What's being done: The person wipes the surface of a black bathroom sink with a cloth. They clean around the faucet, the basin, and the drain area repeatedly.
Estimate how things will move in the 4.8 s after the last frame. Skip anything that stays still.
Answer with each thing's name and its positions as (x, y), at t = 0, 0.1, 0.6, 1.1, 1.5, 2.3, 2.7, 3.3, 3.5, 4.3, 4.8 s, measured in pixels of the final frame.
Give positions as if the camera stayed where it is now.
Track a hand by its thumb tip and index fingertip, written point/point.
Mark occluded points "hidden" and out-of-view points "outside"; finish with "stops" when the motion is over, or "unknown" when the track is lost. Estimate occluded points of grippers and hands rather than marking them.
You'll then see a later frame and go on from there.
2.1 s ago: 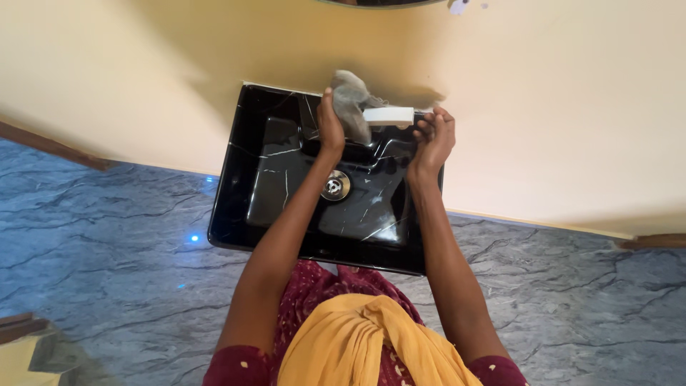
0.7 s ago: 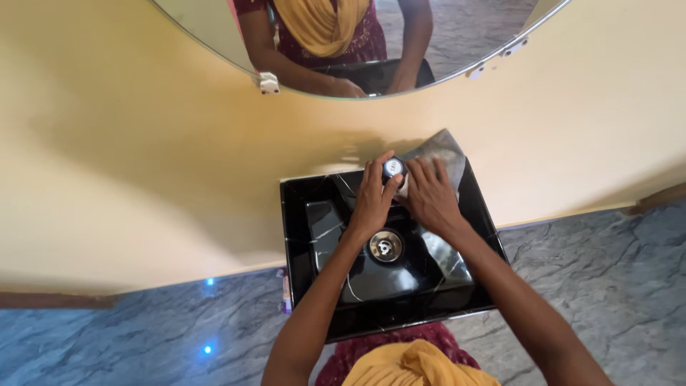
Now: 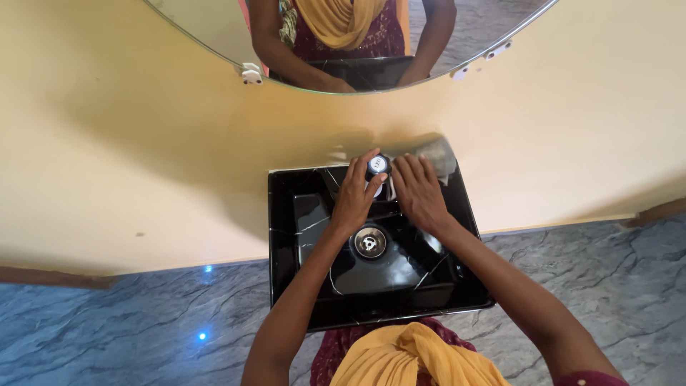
grey cleaning cloth: (431, 161) (427, 162) (422, 176) (424, 158) (412, 143) (414, 160) (413, 171) (376, 174) (381, 170) (352, 204) (394, 208)
left hand: (385, 174)/(377, 150) (384, 175)/(377, 151) (390, 172)/(383, 145) (386, 172)/(377, 146) (386, 174)/(379, 148) (384, 173)/(377, 145) (378, 170)/(372, 142) (323, 149)/(334, 140) (314, 147)/(329, 138) (303, 146)/(318, 138) (300, 146)/(319, 140)
right hand: (401, 187)/(395, 166) (402, 192)/(397, 169) (394, 193)/(399, 177) (400, 199)/(395, 162) (415, 145)/(411, 157) (400, 194)/(397, 170) (398, 179)/(399, 169) (356, 174)/(352, 162) (352, 179)/(351, 169) (356, 223)/(342, 198) (397, 218)/(390, 198)

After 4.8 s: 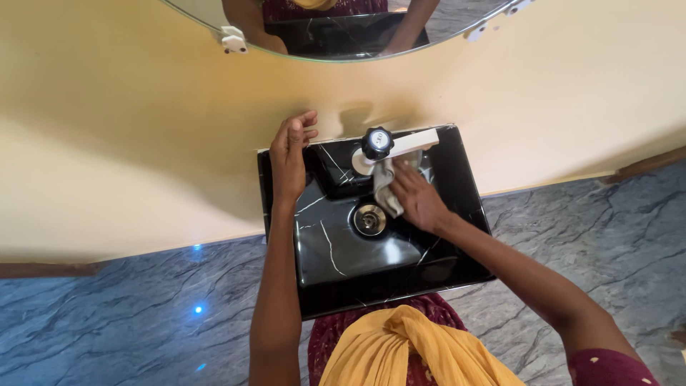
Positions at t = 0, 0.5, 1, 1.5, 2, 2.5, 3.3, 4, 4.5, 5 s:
grey cleaning cloth: (392, 184) (316, 176) (271, 203) (285, 181) (296, 290) (429, 249) (357, 203) (337, 253) (305, 187) (395, 258)
left hand: (294, 122)/(313, 115) (238, 174)/(255, 161) (231, 256)/(232, 227) (234, 252)/(239, 223) (228, 245)/(252, 218) (260, 239)/(257, 220) (281, 239)/(272, 221) (283, 237)/(277, 220) (285, 235)/(278, 218) (298, 239)/(284, 219)
right hand: (396, 194)/(387, 174) (331, 191)/(309, 166) (273, 237)/(261, 205) (271, 206)/(272, 175) (297, 340)/(280, 296) (416, 274)/(414, 263) (355, 228)/(349, 201) (341, 289)/(330, 273) (296, 224)/(292, 193) (396, 293)/(382, 271)

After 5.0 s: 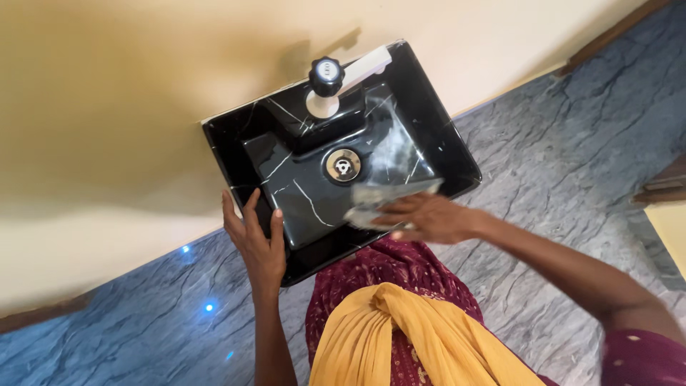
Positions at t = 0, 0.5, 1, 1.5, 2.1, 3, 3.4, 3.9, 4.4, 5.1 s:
grey cleaning cloth: (386, 204) (424, 116) (392, 86) (391, 159) (303, 222) (389, 111) (403, 165) (305, 193) (339, 228) (366, 217)
left hand: (279, 209)/(259, 192) (280, 210)/(265, 193) (277, 207)/(270, 193) (279, 207)/(270, 193) (271, 208)/(270, 193) (282, 209)/(277, 198) (282, 208)/(276, 197) (279, 208)/(276, 198) (275, 208)/(269, 190) (276, 209)/(271, 193)
right hand: (395, 238)/(376, 220) (433, 160)/(421, 140) (370, 117)/(369, 86) (389, 172)/(381, 157) (302, 238)/(288, 227) (380, 132)/(373, 106) (393, 184)/(387, 146) (305, 205)/(292, 177) (336, 243)/(332, 229) (370, 230)/(365, 218)

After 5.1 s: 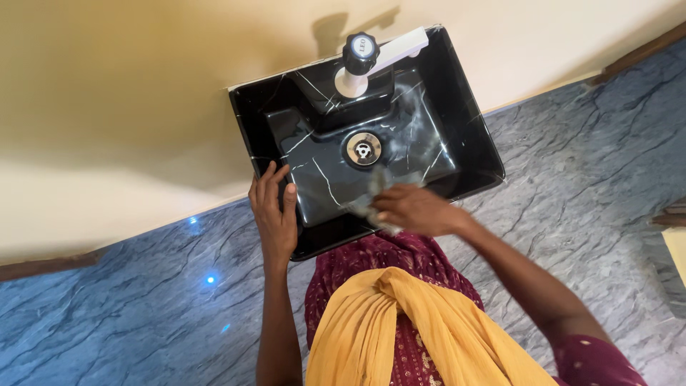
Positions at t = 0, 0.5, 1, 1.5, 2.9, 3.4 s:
grey cleaning cloth: (377, 206) (353, 217) (375, 200) (382, 176) (227, 113) (290, 160)
left hand: (292, 185)/(287, 169) (292, 186)/(286, 170) (291, 183)/(281, 165) (270, 184)/(253, 161) (232, 201)/(234, 172) (235, 199)/(242, 170)
right hand: (380, 219)/(376, 207) (352, 231)/(351, 215) (372, 210)/(385, 215) (386, 198)/(381, 171) (239, 121)/(221, 101) (295, 196)/(294, 167)

